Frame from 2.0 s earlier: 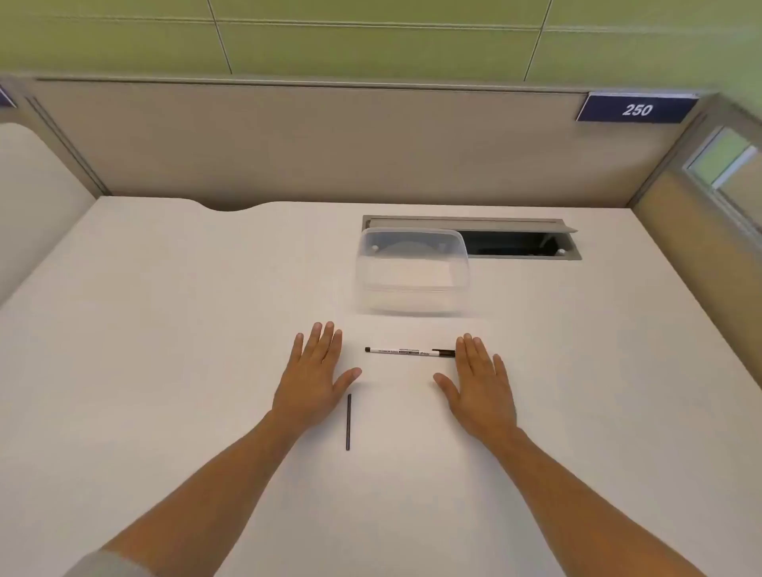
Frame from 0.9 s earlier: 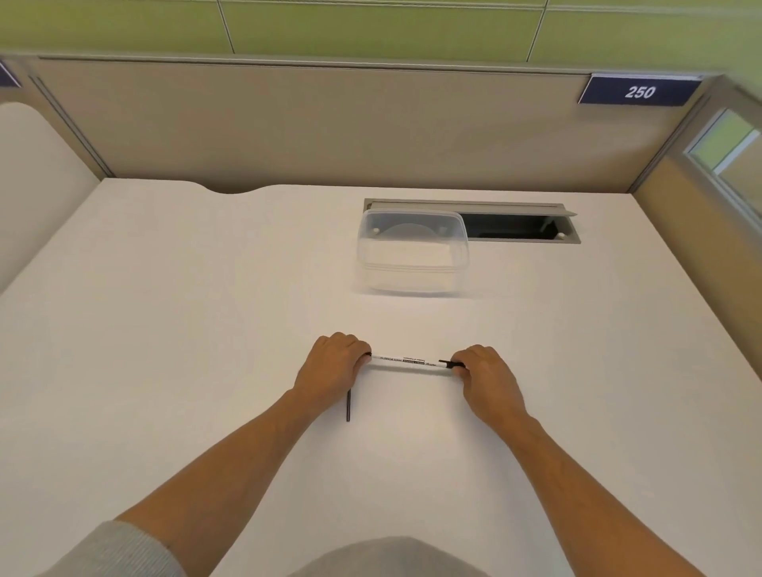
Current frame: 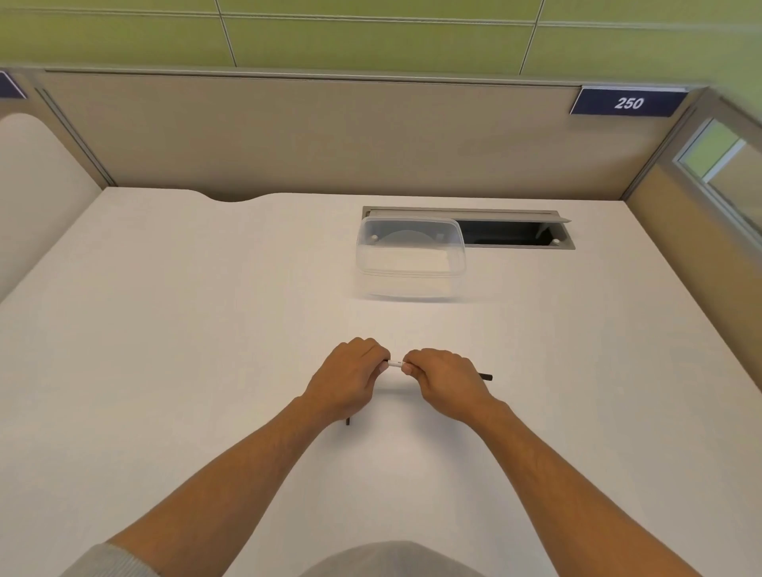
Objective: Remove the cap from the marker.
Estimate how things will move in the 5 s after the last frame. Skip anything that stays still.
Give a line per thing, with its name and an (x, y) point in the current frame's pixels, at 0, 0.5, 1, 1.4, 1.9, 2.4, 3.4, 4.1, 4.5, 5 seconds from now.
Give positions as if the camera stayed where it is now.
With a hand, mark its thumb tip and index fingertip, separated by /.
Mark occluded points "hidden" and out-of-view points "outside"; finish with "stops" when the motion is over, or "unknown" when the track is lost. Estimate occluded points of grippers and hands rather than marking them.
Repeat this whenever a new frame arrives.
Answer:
left hand: (382, 359)/(384, 362) (382, 360)/(383, 370) (380, 363)/(380, 384) (381, 358)/(373, 376) (386, 355)/(387, 364) (384, 350)/(375, 378) (384, 339)/(380, 375) (388, 349)/(384, 365) (382, 341)/(371, 374) (387, 355)/(387, 363)

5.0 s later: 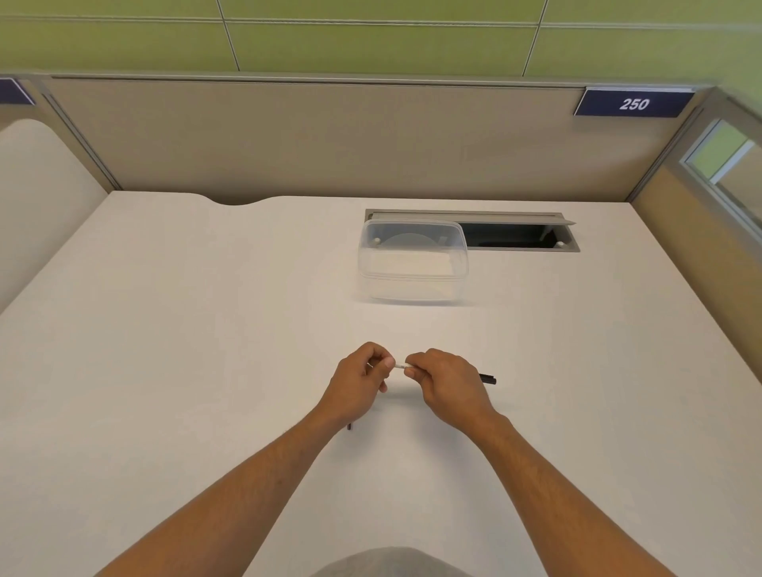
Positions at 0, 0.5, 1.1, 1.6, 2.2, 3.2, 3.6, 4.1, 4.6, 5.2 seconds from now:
left hand: (388, 359)/(388, 367) (384, 343)/(382, 385) (385, 348)/(373, 382) (388, 358)/(385, 376) (393, 361)/(390, 371) (382, 354)/(372, 385) (388, 357)/(387, 375) (379, 350)/(370, 385) (387, 362)/(386, 378) (375, 349)/(369, 390)

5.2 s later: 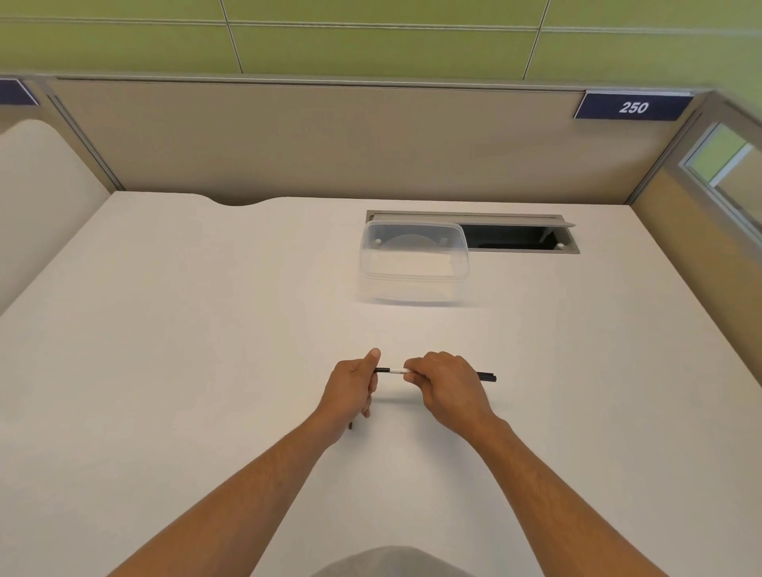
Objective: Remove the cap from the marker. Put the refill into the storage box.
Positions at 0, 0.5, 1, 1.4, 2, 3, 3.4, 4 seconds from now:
white marker with black clip end: (443, 374) (445, 376) (448, 374) (449, 370) (450, 366) (458, 351) (444, 346) (449, 337)
short black cap: (381, 370) (384, 368) (377, 355) (362, 341) (352, 343) stops
left hand: (377, 348)/(370, 390) (384, 358)/(379, 376) (370, 353)/(379, 355) (361, 340)/(361, 336) (354, 345)/(345, 348) (323, 365)/(321, 346) stops
right hand: (409, 368)/(407, 371) (412, 369)/(410, 373) (414, 366)/(412, 368) (418, 361)/(415, 365) (418, 358)/(416, 362) (456, 379)/(448, 387) (452, 379)/(446, 389) (450, 364)/(446, 376)

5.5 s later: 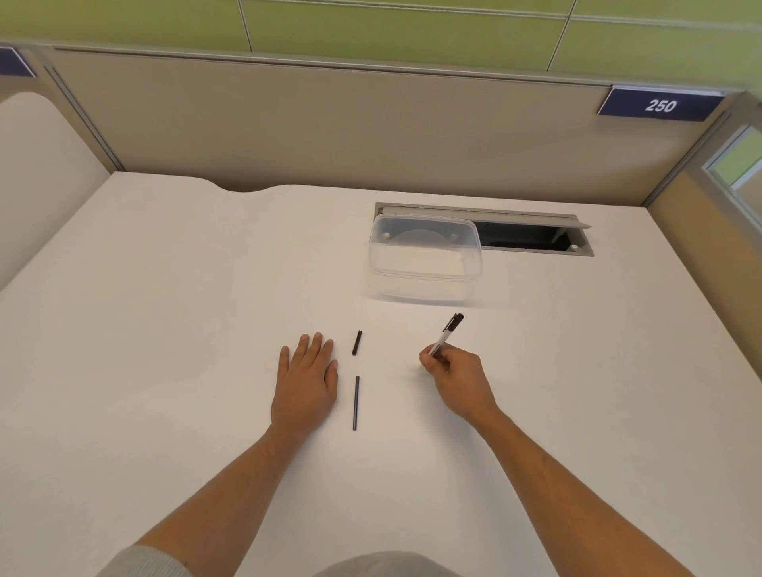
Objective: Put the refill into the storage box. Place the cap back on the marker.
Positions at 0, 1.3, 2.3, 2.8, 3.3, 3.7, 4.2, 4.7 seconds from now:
white marker with black clip end: (441, 343) (476, 349) (492, 325) (472, 335) (468, 334) (469, 335) (479, 339) (480, 363)
thin dark blue refill: hidden (431, 370) (394, 338) (395, 247) (409, 257) (417, 262) stops
left hand: (328, 364)/(326, 343) (402, 373)/(403, 365) (378, 347)/(377, 347) (394, 262)/(391, 249) (409, 251)/(414, 252) (414, 262)/(405, 253) (389, 263)/(379, 270) (364, 368)/(347, 370)
right hand: (426, 354)/(422, 363) (451, 356)/(444, 364) (460, 328)/(453, 332) (443, 341)/(434, 345) (441, 337)/(432, 345) (442, 339)/(433, 345) (449, 342)/(441, 347) (448, 366)/(442, 366)

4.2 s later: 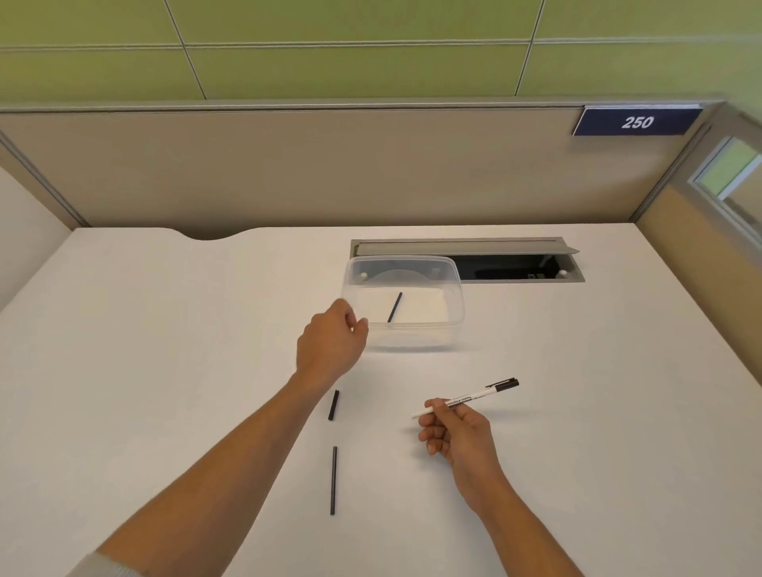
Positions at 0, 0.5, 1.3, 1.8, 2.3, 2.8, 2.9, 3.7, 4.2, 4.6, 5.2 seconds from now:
white marker with black clip end: (466, 399) (467, 429) (459, 438) (454, 437) (454, 440) (454, 441) (454, 442) (450, 443) (445, 442) (448, 442) (454, 441)
short black cap: (335, 406) (335, 406) (335, 406) (335, 406) (335, 406) (335, 406) (335, 406) (335, 406) (332, 408) (342, 409) (379, 431)
thin dark refill: (333, 481) (333, 481) (353, 450) (365, 426) (366, 422) (367, 425) (371, 427) hidden hidden hidden hidden
left hand: (361, 318)/(350, 327) (340, 439)/(323, 441) (349, 444)/(351, 440) (362, 424)/(360, 420) (363, 422)/(359, 418) (369, 426)/(365, 423) (373, 431)/(371, 429) (394, 450)/(414, 454) (338, 413)/(332, 399) (332, 418)/(331, 418) (366, 443)/(366, 441)
right hand: (432, 404)/(424, 410) (432, 433)/(426, 433) (422, 441)/(414, 440) (417, 439)/(408, 439) (419, 436)/(409, 438) (420, 433)/(408, 434) (422, 433)/(410, 434) (415, 438)/(402, 438) (412, 437)/(402, 436) (417, 437)/(406, 436) (422, 432)/(410, 432)

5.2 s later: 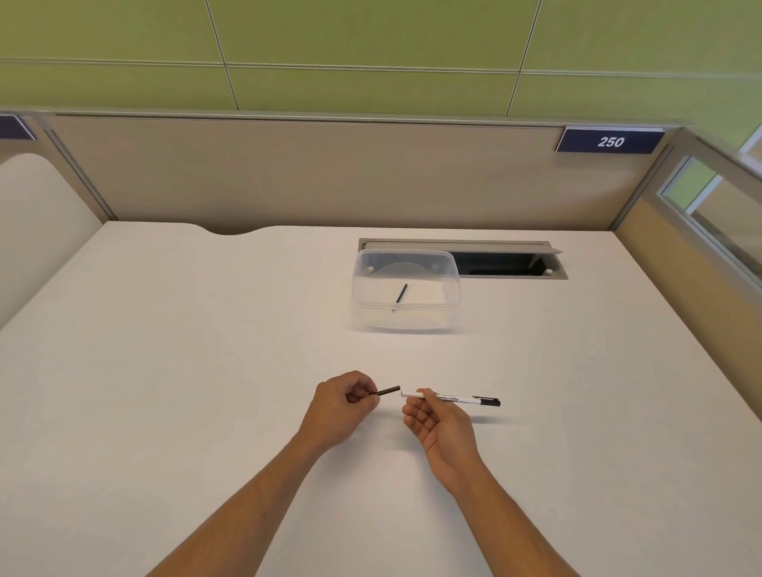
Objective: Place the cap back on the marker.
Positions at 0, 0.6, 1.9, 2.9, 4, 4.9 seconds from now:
white marker with black clip end: (451, 399) (454, 397) (448, 391) (447, 386) (408, 403) (390, 401)
short black cap: (386, 391) (392, 395) hidden hidden (402, 460) hidden
left hand: (375, 400)/(375, 397) (379, 404)/(379, 402) (390, 391)/(392, 401) (391, 387)/(395, 410) (383, 398)/(393, 354) (370, 403)/(374, 400)
right hand: (423, 391)/(413, 392) (426, 390)/(416, 390) (420, 387)/(409, 391) (416, 385)/(403, 396) (398, 423)/(399, 430) (437, 398)/(428, 415)

